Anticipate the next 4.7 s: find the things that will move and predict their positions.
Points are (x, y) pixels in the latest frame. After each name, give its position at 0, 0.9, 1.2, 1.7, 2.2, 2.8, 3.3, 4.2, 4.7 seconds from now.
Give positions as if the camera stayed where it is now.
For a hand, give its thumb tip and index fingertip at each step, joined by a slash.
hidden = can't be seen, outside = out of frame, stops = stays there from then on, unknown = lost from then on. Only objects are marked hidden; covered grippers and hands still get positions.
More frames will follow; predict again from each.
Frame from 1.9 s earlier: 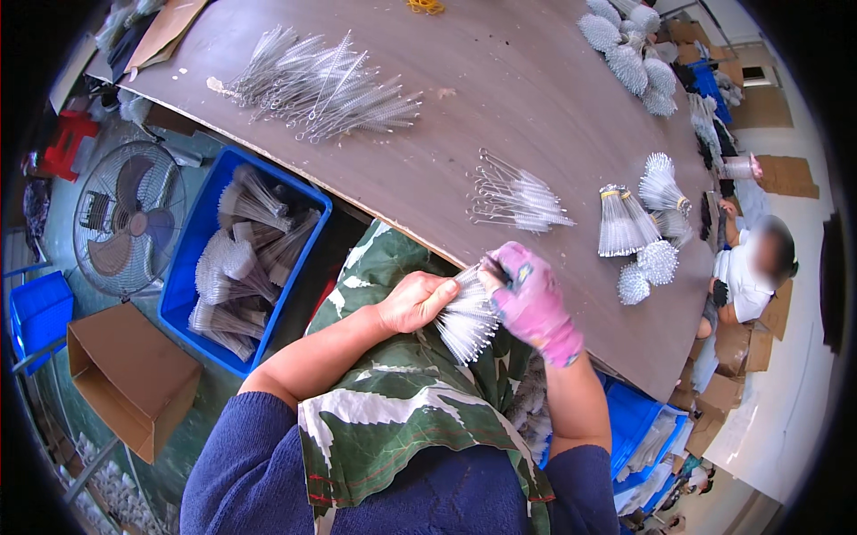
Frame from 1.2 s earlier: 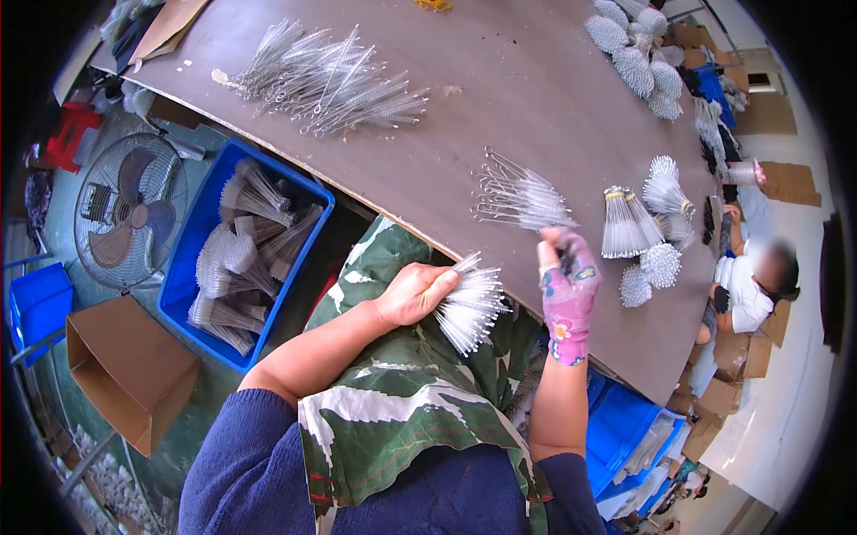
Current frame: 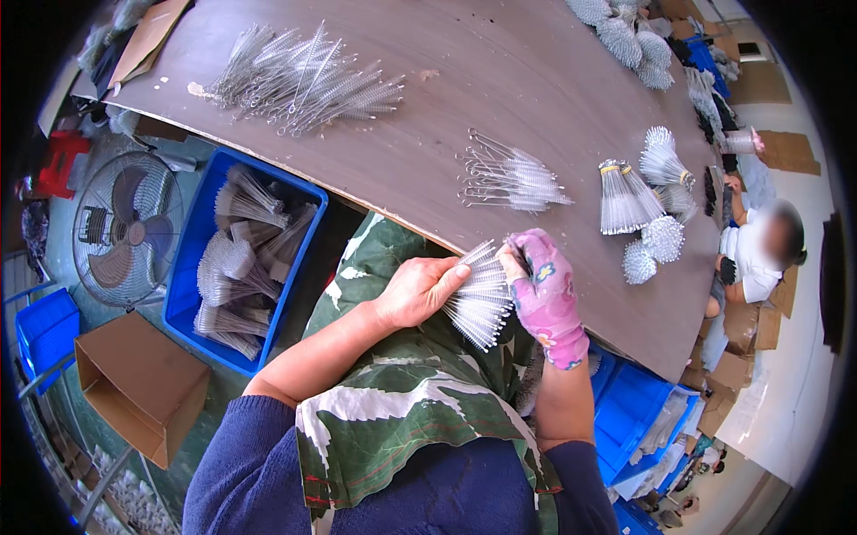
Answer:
bunch of white wire brushes: (478, 296) (473, 314) (476, 304) (459, 285) (462, 270) (454, 267) stops
small pile of wire brushes: (514, 177) (514, 177) (514, 177) (514, 177) (514, 177) (514, 177) (520, 161) (538, 144) (538, 144)
small dark thread snips: (521, 259) (507, 265) (515, 256) hidden hidden (592, 212) (523, 198) (515, 270) (533, 257)
left hand: (467, 268)/(465, 274) (462, 278)/(475, 295) (459, 275)/(465, 296) (434, 276)/(447, 267) (454, 288)/(457, 253) (452, 286)/(459, 265) (455, 285)/(459, 258) (459, 285)/(462, 270) (458, 284)/(460, 274)
right hand: (508, 256)/(513, 248) (494, 270)/(495, 264) (508, 268)/(511, 247) (574, 197)/(572, 194) (506, 252)/(503, 244) (576, 202)/(575, 192) (504, 196)/(496, 183) (497, 274)/(496, 265) (510, 266)/(510, 253)

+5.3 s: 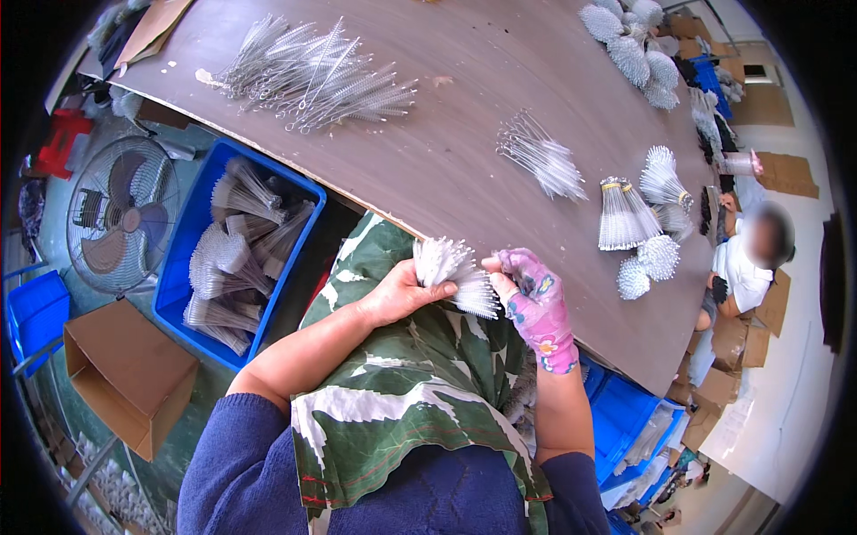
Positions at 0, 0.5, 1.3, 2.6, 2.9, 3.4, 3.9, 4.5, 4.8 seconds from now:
bunch of white wire brushes: (453, 274) (455, 287) (451, 305) (448, 310) (449, 310) (447, 307) (446, 298) (452, 284) (448, 283)
single wire brush: hidden (475, 285) (474, 308) (472, 312) (473, 312) (469, 307) (470, 297) (470, 277) (539, 213)
small dark thread snips: (513, 277) (514, 294) hidden hidden hidden hidden hidden (499, 296) (608, 241)
left hand: (454, 289)/(461, 275) (459, 293)/(467, 282) (455, 307)/(462, 296) (452, 312)/(458, 297) (452, 312)/(456, 298) (449, 308)/(455, 294) (451, 305)/(456, 291) (456, 287)/(456, 280) (445, 282)/(443, 278)
right hand: (496, 277)/(494, 270) (495, 300)/(495, 291) (526, 304)/(508, 300) (512, 319)/(504, 331) (506, 318)/(499, 330) (504, 315)/(494, 330) (510, 308)/(499, 318) (501, 306)/(496, 276) (588, 223)/(588, 230)

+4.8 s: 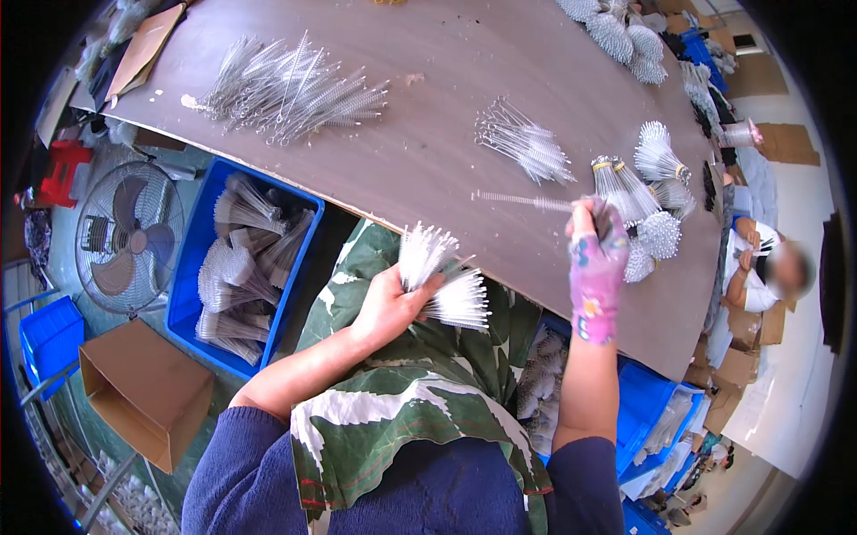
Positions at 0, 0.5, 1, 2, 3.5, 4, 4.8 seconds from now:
bunch of white wire brushes: (442, 278) (445, 261) (442, 261) (441, 260) (442, 257) (444, 263) (448, 275)
single wire brush: hidden hidden (470, 281) (550, 199) hidden hidden hidden
single wire brush: hidden hidden hidden hidden (465, 279) (538, 201) (538, 201)
small dark thread snips: (601, 223) (533, 272) (503, 284) (622, 226) (501, 278) (581, 232) hidden
left hand: (439, 277)/(437, 274) (441, 259)/(443, 266) (448, 266)/(452, 272) (441, 271)/(437, 270) (452, 278)/(449, 282) (450, 279)/(444, 287) (452, 295)/(440, 297)
right hand: (579, 207)/(579, 214) (503, 269)/(513, 263) (494, 294)/(492, 268) (602, 207)/(600, 212) (491, 278)/(490, 265) (570, 229)/(573, 213) (509, 308)/(507, 304)

